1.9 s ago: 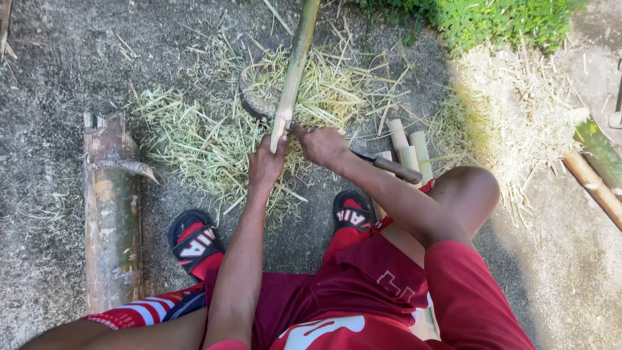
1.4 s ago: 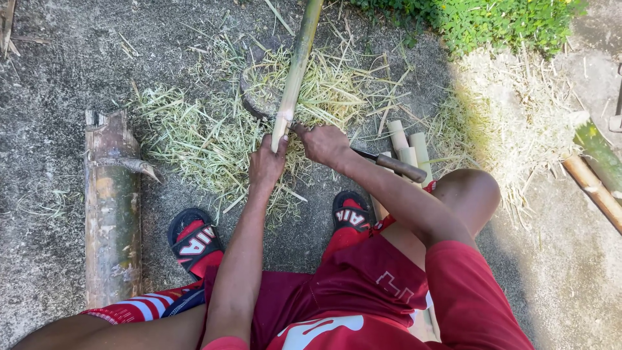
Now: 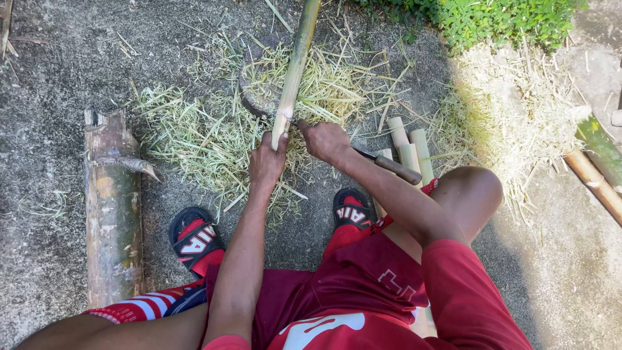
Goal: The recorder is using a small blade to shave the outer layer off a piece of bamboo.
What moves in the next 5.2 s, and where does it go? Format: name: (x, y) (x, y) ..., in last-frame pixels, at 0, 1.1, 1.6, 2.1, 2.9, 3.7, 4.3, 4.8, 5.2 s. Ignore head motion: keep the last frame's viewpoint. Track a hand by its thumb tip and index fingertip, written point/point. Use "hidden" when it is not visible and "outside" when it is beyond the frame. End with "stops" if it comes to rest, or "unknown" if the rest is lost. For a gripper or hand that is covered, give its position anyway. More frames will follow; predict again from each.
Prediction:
right hand: (309, 135)/(302, 124) (308, 145)/(299, 129) (307, 140)/(296, 125) (305, 143)/(294, 131) (305, 139)/(296, 122) (307, 145)/(293, 125) (307, 145)/(293, 128) (303, 140)/(291, 129) (304, 134)/(296, 122)

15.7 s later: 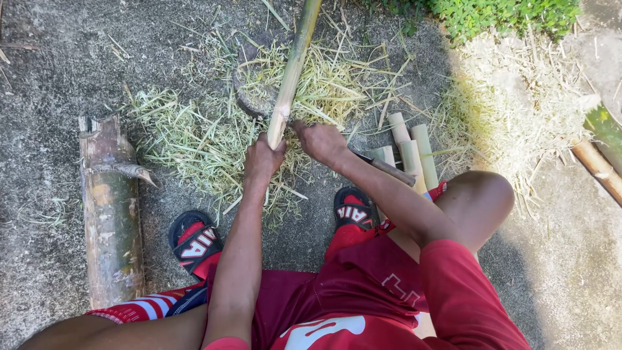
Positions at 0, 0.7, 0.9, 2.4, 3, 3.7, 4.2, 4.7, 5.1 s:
green bamboo pole with tapered end: (293, 73) (293, 73) (295, 67) (193, 16) (161, 102) (144, 118) (155, 119) (159, 134) (156, 131)
knife with wooden handle: (356, 154) (356, 150) (355, 157) (304, 126) (296, 109) (282, 128) (310, 156) (285, 109) (282, 110)
left hand: (283, 144)/(268, 142) (284, 144)/(268, 139) (284, 143)/(268, 139) (264, 49)/(245, 40) (199, 65)/(153, 65) (189, 83)/(151, 82) (187, 93)/(159, 84) (193, 104)/(167, 100) (189, 102)/(165, 96)
right hand: (300, 132)/(294, 122) (301, 132)/(295, 122) (299, 144)/(293, 133) (304, 162)/(307, 140) (307, 154)/(308, 127) (302, 175)/(293, 144) (307, 165)/(311, 140) (290, 161)/(292, 136) (294, 155)/(295, 135)

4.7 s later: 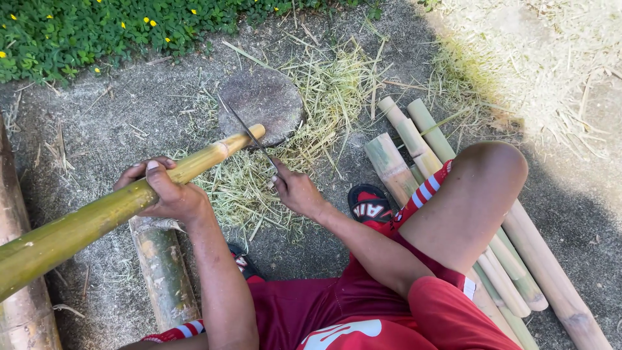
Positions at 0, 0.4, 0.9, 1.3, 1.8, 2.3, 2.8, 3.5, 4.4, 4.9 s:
green bamboo pole with tapered end: (134, 198) (131, 197) (129, 199) (127, 199) (124, 200) (124, 200) (124, 204) (123, 209) stops
knife with wooden handle: (255, 139) (254, 140) (227, 151) (235, 156) (246, 145) (239, 156) (238, 150) (240, 166) (200, 162) (229, 157)
right hand: (274, 182)/(270, 159) (277, 176)/(273, 157) (262, 186)/(257, 164) (263, 189)/(258, 163) (267, 189)/(261, 168) (261, 192)/(258, 167) (261, 190)/(256, 167) (260, 188)/(255, 166) (252, 195)/(246, 172) (255, 193)/(249, 168)

